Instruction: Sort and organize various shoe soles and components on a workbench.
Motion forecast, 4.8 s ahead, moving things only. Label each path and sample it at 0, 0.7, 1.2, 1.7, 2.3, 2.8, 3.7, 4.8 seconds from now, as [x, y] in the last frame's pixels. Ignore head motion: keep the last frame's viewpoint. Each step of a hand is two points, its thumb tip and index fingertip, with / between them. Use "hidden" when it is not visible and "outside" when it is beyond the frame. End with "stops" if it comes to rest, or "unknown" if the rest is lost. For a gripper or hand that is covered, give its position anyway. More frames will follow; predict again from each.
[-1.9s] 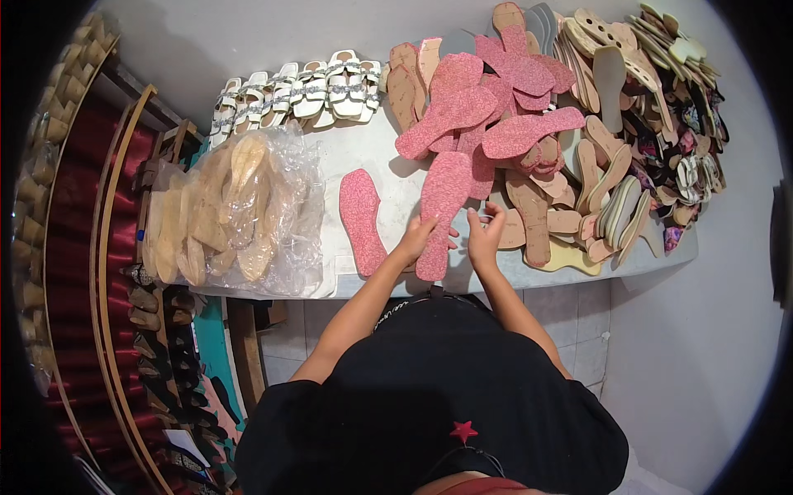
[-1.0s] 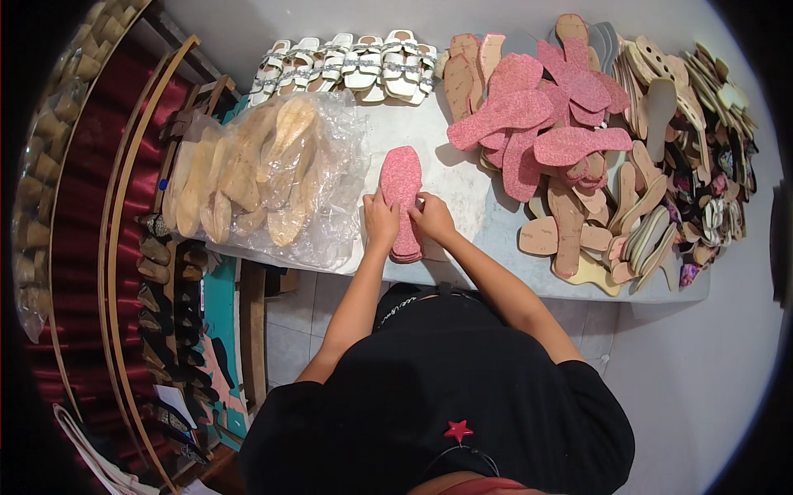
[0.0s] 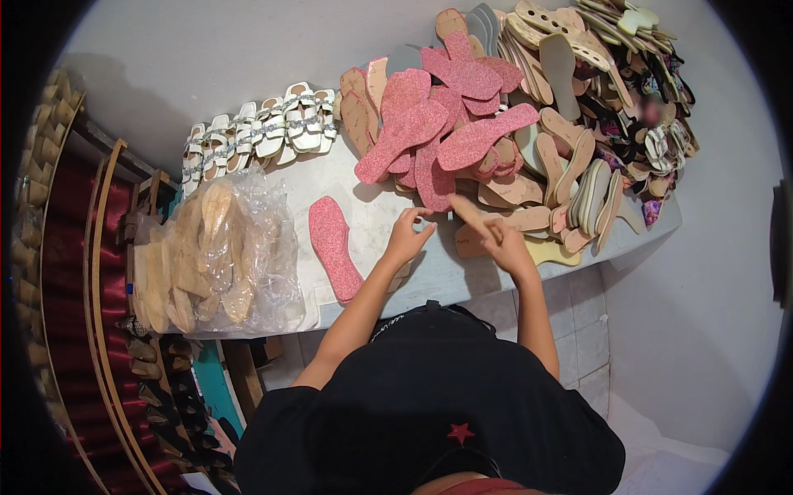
pink glitter insole with brown backing: [472, 218] [376, 238] [335, 241] [334, 247] [329, 238] [329, 238] hidden hidden
pink glitter insole: [401, 139] [401, 139] [401, 139] [401, 139] [401, 139] [375, 165] [334, 245] [332, 234]
left hand: [435, 228]/[428, 210] [360, 226]/[351, 217] [335, 253]/[327, 245] [337, 261]/[322, 248] [353, 262]/[331, 242] [360, 266]/[326, 243] [336, 264]/[325, 254] [344, 247]/[335, 227]
right hand: [483, 239]/[487, 223] [387, 234]/[390, 231] [345, 234]/[352, 227] [341, 241]/[352, 232] [376, 175]/[378, 178] [374, 218]/[378, 215] [363, 275]/[361, 268] [371, 253]/[371, 228]

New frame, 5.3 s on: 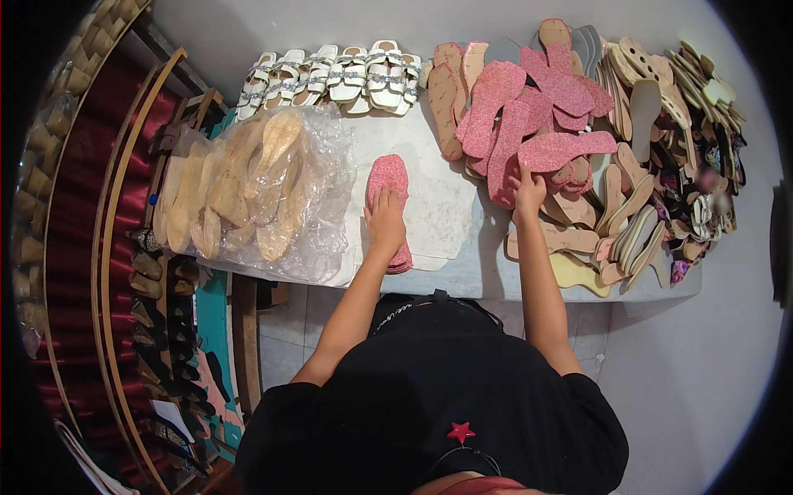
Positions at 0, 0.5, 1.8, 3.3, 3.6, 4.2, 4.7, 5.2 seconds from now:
pink glitter insole: [564, 148] [455, 160] [431, 211] [440, 208] [440, 208] [440, 208] hidden hidden
pink glitter insole: [506, 151] [506, 151] [506, 151] [509, 151] [506, 161] [456, 197] [432, 208] [432, 208]
left hand: [397, 213]/[394, 192] [421, 193]/[406, 163] [408, 237]/[384, 203] [420, 206]/[398, 175] [428, 191]/[405, 157] [449, 230]/[447, 229] [427, 232]/[418, 216] [429, 232]/[420, 213]
right hand: [522, 165]/[529, 171] [490, 208]/[494, 194] [439, 219]/[451, 201] [498, 187]/[521, 190] [524, 200]/[537, 196] [478, 174]/[486, 168] [441, 210]/[448, 196] [441, 210]/[451, 196]

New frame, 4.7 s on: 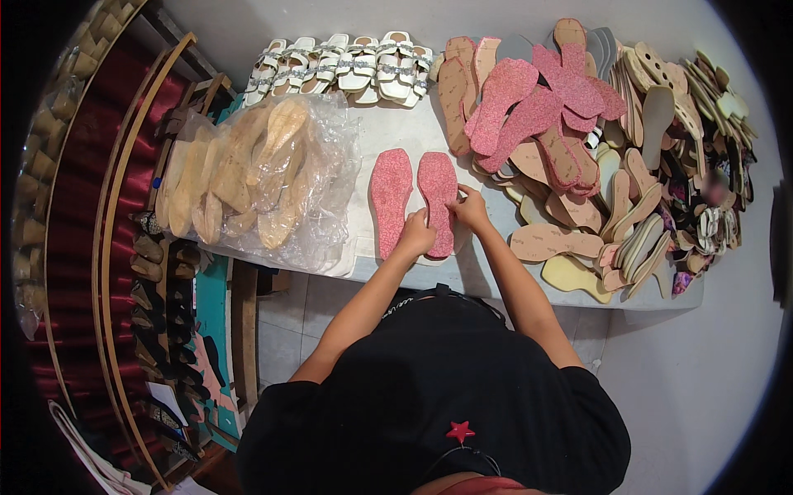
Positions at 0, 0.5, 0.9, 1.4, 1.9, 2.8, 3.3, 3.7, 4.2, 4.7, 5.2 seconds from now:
small bunch of pink glitter insoles: [501, 104] [501, 104] [501, 104] [501, 104] [501, 94] [430, 167] [424, 171] [418, 172] [397, 195] [393, 200] [393, 188]
left hand: [432, 226]/[423, 209] [433, 226]/[426, 206] [435, 224]/[429, 208] [441, 224]/[431, 205] [438, 216]/[434, 206] [405, 161]/[435, 157] [400, 163]/[434, 155] [414, 172]/[432, 169] [391, 196]/[381, 186] [380, 210]/[373, 193] [402, 208]/[385, 187]
right hand: [447, 204]/[455, 191] [446, 205]/[458, 191] [445, 205]/[458, 191] [471, 150]/[502, 135] [474, 130]/[515, 120] [438, 222]/[453, 180] [430, 224]/[442, 179] [427, 224]/[437, 183] [410, 214]/[417, 202] [398, 220]/[410, 204] [444, 185]/[464, 168]

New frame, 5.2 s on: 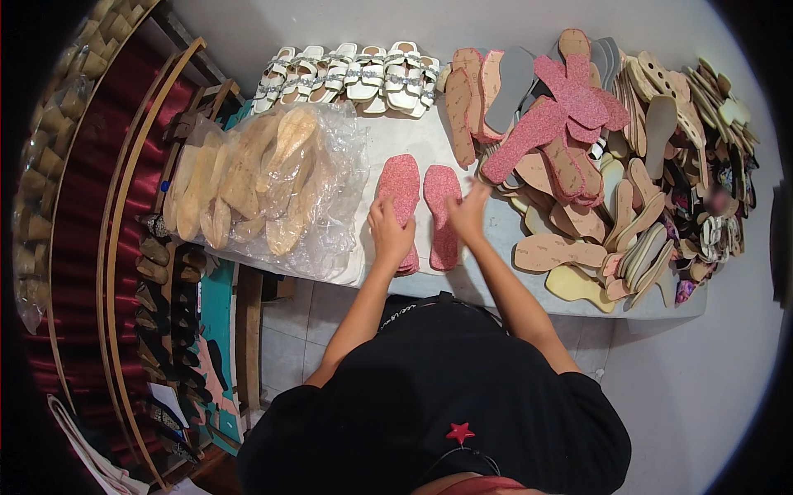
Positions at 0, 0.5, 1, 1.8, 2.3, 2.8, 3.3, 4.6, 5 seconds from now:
pink glitter insole: [525, 137] [530, 135] [520, 142] [396, 209] [397, 201] [398, 191] stops
pink glitter insole with pale backing: [491, 84] [491, 84] [491, 84] [491, 84] [491, 84] [487, 83] [515, 97] [442, 213] [445, 208]
left hand: [407, 218]/[391, 197] [426, 215]/[417, 197] [438, 200]/[432, 184] [391, 205]/[382, 194] [399, 209]/[387, 189] [415, 215]/[412, 193] [416, 215]/[411, 193] [444, 257]/[440, 226] [449, 240]/[447, 216]
right hand: [450, 195]/[470, 178] [515, 153]/[528, 157] [514, 164]/[513, 162] [402, 218]/[413, 209] [411, 214]/[424, 200] [490, 126]/[502, 113] [523, 137]/[525, 137] [464, 213]/[476, 205] [466, 159]/[475, 151]

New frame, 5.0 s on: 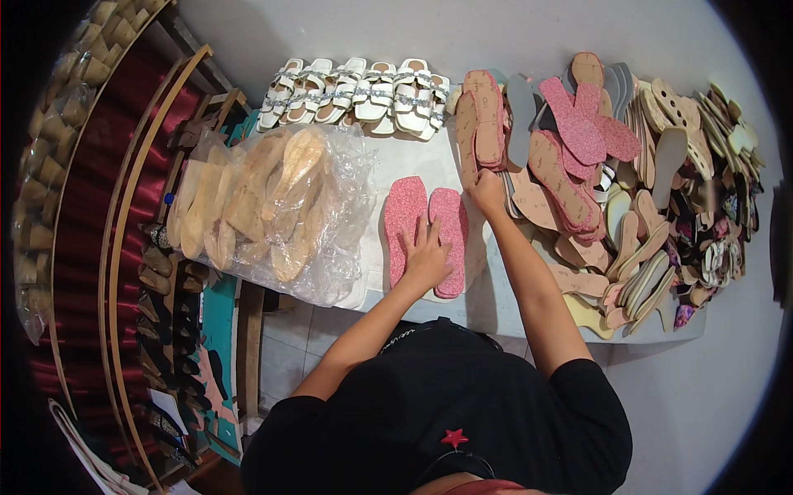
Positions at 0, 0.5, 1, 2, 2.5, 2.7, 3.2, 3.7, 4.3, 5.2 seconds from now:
pink glitter insole with brown backing: [467, 139] [435, 181] [457, 236] [450, 234] [453, 252] stops
bunch of brown-backed pink insoles: [487, 119] [487, 119] [487, 119] [487, 119] [475, 122] [469, 119] [433, 194] [425, 228] [433, 254] [404, 234]
left hand: [452, 267]/[450, 243] [438, 201]/[432, 198] [448, 246]/[432, 226] [454, 262]/[443, 241] [456, 253]/[453, 239] [442, 222]/[441, 210] [387, 178]/[433, 174] [384, 191]/[427, 182] [392, 199]/[454, 200] [404, 226]/[392, 209]
right hand: [471, 183]/[480, 175] [447, 241]/[452, 227] [463, 240]/[466, 239] [454, 244]/[470, 229] [470, 165]/[485, 161] [462, 160]/[472, 156] [436, 239]/[451, 222] [469, 243]/[476, 214] [438, 268]/[452, 228] [415, 252]/[424, 253]

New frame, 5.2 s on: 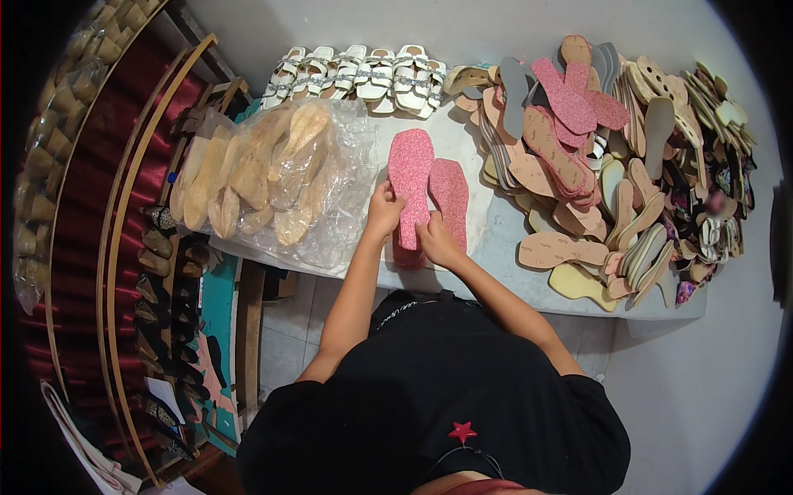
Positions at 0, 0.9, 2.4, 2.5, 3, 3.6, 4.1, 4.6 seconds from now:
thick bunch of brown-backed pink insoles: [559, 153] [559, 153] [513, 170] [488, 181] [446, 172] [452, 174] [475, 179] [514, 181]
left hand: [408, 195]/[395, 180] [414, 210]/[397, 183] [477, 176]/[498, 176] [469, 168]/[504, 173] [425, 164]/[464, 171] [439, 172]/[456, 182] [470, 188]/[475, 193] [438, 171]/[445, 160]
right hand: [419, 219]/[428, 222] [417, 237]/[428, 221] [557, 207]/[501, 196] [531, 210]/[481, 203] [459, 226]/[481, 197] [457, 225]/[471, 204] [466, 221]/[478, 197] [504, 213]/[502, 192]

